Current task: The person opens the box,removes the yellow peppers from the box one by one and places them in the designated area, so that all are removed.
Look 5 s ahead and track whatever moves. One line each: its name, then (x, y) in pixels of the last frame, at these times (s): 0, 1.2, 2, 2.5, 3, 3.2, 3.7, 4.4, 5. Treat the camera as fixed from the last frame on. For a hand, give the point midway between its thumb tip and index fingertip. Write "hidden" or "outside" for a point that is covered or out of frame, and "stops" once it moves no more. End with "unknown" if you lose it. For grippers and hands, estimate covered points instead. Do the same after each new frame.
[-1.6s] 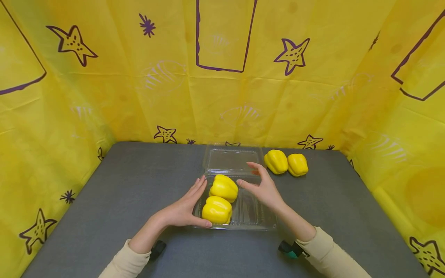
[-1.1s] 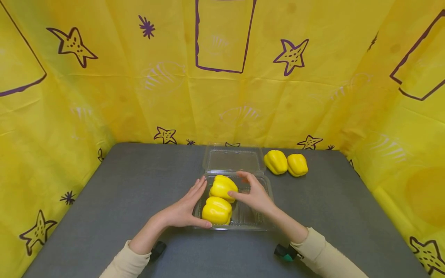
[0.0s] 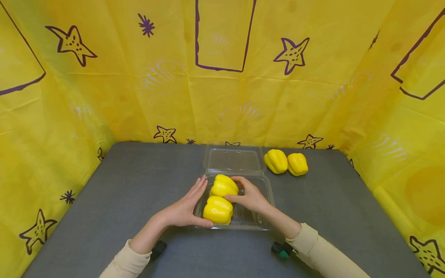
yellow bell pepper: (225, 188) (227, 186) (235, 181) (246, 175) (261, 170) (266, 169) (279, 167) (300, 163) (314, 162)
right hand: (225, 189) (226, 187) (235, 181) (247, 175) (264, 171) (269, 170) (284, 166) (305, 162) (319, 161)

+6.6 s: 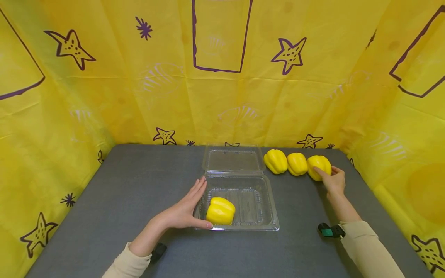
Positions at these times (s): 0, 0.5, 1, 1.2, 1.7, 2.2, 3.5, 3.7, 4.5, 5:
right hand: (325, 167) (325, 168) (327, 166) (325, 165) (310, 162) (285, 165) (236, 189) (230, 195) (219, 208) (216, 211)

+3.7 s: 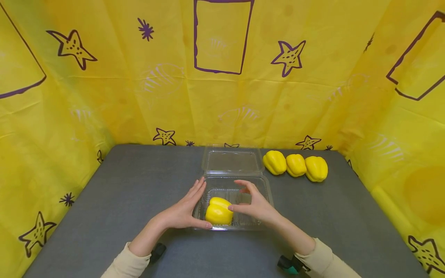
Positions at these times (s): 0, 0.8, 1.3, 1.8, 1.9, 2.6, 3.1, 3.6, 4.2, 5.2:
yellow bell pepper: (220, 212) (220, 212) (220, 211) (221, 211) (221, 211) (223, 207) (230, 200) (241, 193) (264, 185) (294, 181)
right hand: (230, 195) (219, 208) (216, 211) (215, 213) (215, 214) (219, 207) (226, 201) (239, 195) (262, 185) (295, 178)

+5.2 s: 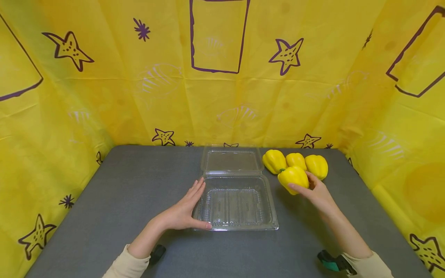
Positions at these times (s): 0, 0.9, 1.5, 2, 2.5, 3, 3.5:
yellow bell pepper: (293, 180) (321, 177) (337, 175) (343, 175) (343, 176) stops
right hand: (295, 177) (323, 177) (338, 174) (343, 175) stops

